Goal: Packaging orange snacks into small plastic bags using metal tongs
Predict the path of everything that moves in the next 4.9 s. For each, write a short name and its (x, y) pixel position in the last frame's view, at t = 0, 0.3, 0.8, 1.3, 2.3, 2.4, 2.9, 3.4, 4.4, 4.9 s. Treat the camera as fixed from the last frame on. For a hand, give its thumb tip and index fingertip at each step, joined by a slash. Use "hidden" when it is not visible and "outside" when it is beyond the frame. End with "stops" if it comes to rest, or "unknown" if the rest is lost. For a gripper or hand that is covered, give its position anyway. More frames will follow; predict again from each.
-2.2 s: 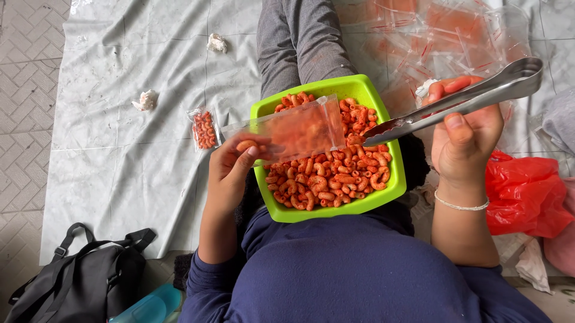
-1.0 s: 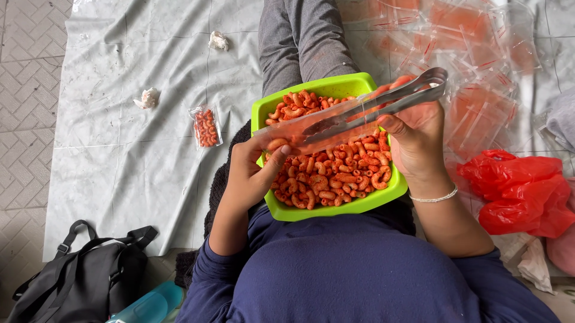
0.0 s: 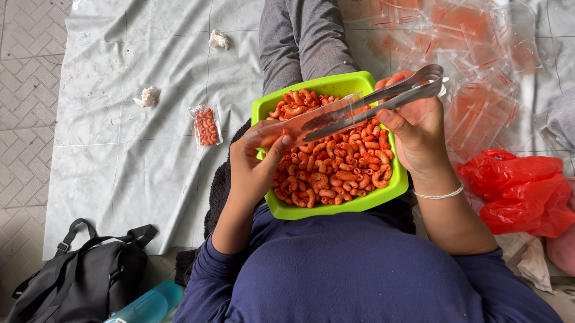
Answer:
metal tongs: (377, 102) (375, 102) (366, 104) (392, 94) (383, 98) (381, 99) (386, 106) (375, 110) (394, 101) (409, 100)
small clear zip bag: (305, 123) (307, 124) (307, 124) (317, 128) (318, 126) (317, 126) (315, 129) (318, 131) (310, 128) (246, 115)
orange macaroni snack piece: hidden hidden hidden (299, 138) (290, 140) (290, 141) (283, 142) (283, 144) (272, 146) hidden
left hand: (293, 133)/(298, 132) (293, 135)/(299, 131) (291, 136)/(297, 130) (303, 146)/(304, 136) (298, 145)/(306, 133) (299, 145)/(307, 132) (296, 144)/(305, 137) (298, 147)/(307, 138) (293, 145)/(302, 134) (229, 139)/(239, 133)
right hand: (378, 109)/(394, 81) (371, 108)/(388, 83) (367, 111)/(381, 82) (392, 99)/(407, 74) (386, 103)/(398, 79) (384, 104)/(397, 80) (404, 106)/(404, 87) (395, 109)/(395, 93) (421, 97)/(413, 82) (424, 92)/(415, 86)

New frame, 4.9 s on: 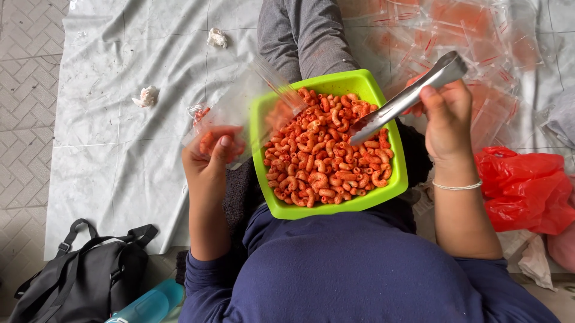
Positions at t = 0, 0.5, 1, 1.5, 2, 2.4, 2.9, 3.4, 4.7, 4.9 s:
metal tongs: (409, 97) (412, 94) (405, 105) (365, 63) (382, 61) (402, 99) (403, 133) (429, 102) (400, 97) (393, 101)
small clear zip bag: (244, 113) (243, 111) (233, 119) (229, 120) (237, 120) (253, 125) (249, 125) (250, 127) (304, 129) (306, 130)
left hand: (228, 138)/(237, 131) (234, 135)/(219, 128) (216, 130)/(210, 128) (204, 132)/(207, 129) (209, 131)/(216, 128) (229, 130)/(233, 127) (224, 130)/(230, 128) (227, 132)/(232, 129) (277, 134)/(281, 127) (280, 133)/(285, 127)
right hand: (424, 88)/(415, 83) (405, 103)/(419, 78) (385, 114)/(410, 92) (360, 65)/(372, 56) (376, 69)/(388, 53) (381, 121)/(391, 89) (387, 149)/(403, 119) (432, 107)/(437, 87) (395, 104)/(409, 80) (386, 110)/(400, 84)

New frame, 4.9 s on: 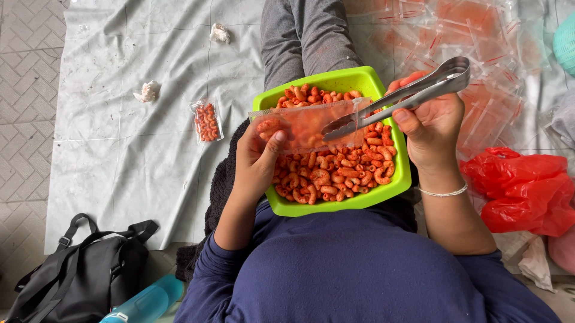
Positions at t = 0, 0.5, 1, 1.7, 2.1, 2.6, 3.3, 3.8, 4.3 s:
metal tongs: (399, 99) (381, 104) (377, 107) (378, 105) (434, 81) (421, 94) (398, 104) (397, 105) (410, 107)
small clear zip bag: (309, 127) (311, 126) (311, 127) (309, 125) (291, 123) (250, 108) stops
left hand: (283, 130)/(288, 124) (281, 132)/(289, 125) (299, 148)/(291, 125) (299, 148)/(288, 129) (282, 145)/(268, 127) (247, 133)/(233, 121) (243, 132)/(232, 120) stops
right hand: (391, 108)/(406, 82) (373, 115)/(391, 87) (369, 119)/(386, 89) (370, 115)/(384, 90) (433, 92)/(444, 64) (406, 101)/(420, 83) (383, 117)/(397, 90) (384, 117)/(398, 90) (405, 117)/(414, 91)

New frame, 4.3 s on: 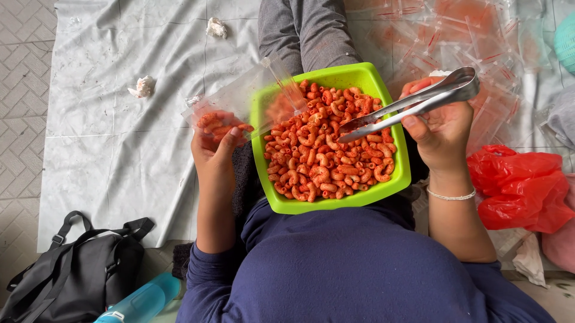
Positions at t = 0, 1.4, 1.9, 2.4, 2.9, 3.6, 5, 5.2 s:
metal tongs: (411, 104) (442, 104) (459, 113) (447, 126) (439, 87) (423, 97) (387, 103) (388, 103)
small clear zip bag: (246, 103) (261, 110) (279, 116) (285, 114) (289, 119) (291, 124) (314, 120) (313, 120)
orange macaroni snack piece: hidden (340, 115) (344, 109) (340, 111) (343, 118) (338, 129) (300, 133) (299, 133)
left hand: (238, 129)/(230, 117) (249, 134)/(241, 122) (266, 137)/(258, 124) (270, 137)/(262, 125) (275, 139)/(269, 127) (272, 138)/(268, 125) (306, 144)/(298, 126) (305, 144)/(298, 128)
right hand: (406, 115)/(416, 88) (437, 111)/(457, 91) (451, 121)/(480, 104) (435, 136)/(472, 109) (452, 88)/(455, 75) (430, 99)/(436, 84) (388, 108)/(402, 88) (385, 108)/(402, 87)

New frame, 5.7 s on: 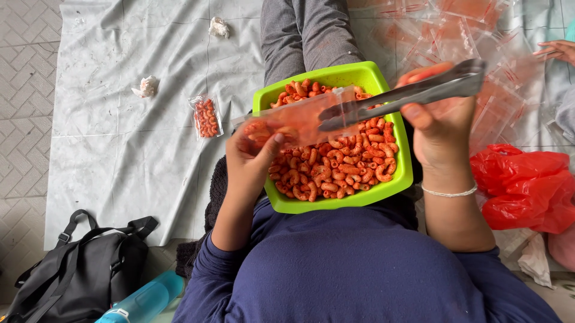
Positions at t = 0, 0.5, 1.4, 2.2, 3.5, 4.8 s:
metal tongs: (404, 96) (380, 111) (436, 114) (434, 102) (474, 79) (392, 97)
small clear zip bag: (296, 121) (242, 111) (246, 107) (248, 107) (285, 129) (313, 130)
orange macaroni snack piece: (287, 133) (238, 127) (242, 125) (244, 125) hidden hidden
orange macaroni snack piece: hidden hidden (333, 114) (344, 110) (354, 114) (296, 136)
left hand: (283, 136)/(280, 126) (230, 127)/(232, 126) (234, 127)/(234, 124) (236, 127)/(236, 124) (270, 140)/(270, 133) (302, 149)/(299, 134)
right hand: (406, 105)/(422, 82) (369, 122)/(382, 100) (421, 131)/(446, 99) (416, 114)/(439, 88) (470, 89)/(479, 65) (391, 108)/(403, 83)

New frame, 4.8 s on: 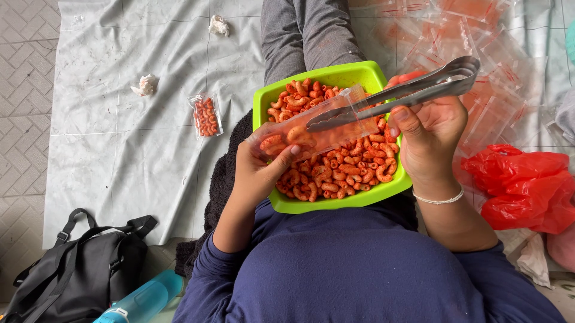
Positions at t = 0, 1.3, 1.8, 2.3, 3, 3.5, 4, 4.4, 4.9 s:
metal tongs: (395, 95) (421, 102) (417, 95) (421, 81) (426, 99) (422, 113) (398, 98) (410, 86) (440, 116)
small clear zip bag: (314, 127) (269, 110) (271, 108) (274, 112) (274, 112) (273, 112) (269, 113) stops
orange macaroni snack piece: (297, 134) (250, 122) stops
orange macaroni snack piece: hidden hidden hidden hidden hidden hidden hidden (336, 120) (362, 118)
left hand: (303, 147)/(300, 131) (254, 134)/(255, 123) (242, 130)/(255, 124) (246, 130)/(257, 125) (245, 131)/(256, 127) (246, 131)/(256, 130) (241, 131)/(253, 124) stops
right hand: (394, 106)/(406, 81) (406, 112)/(417, 96) (409, 105)/(419, 84) (420, 81)/(429, 71) (411, 108)/(430, 88) (406, 121)/(420, 103) (384, 112)/(384, 87) (399, 102)/(408, 74) (432, 124)/(453, 105)

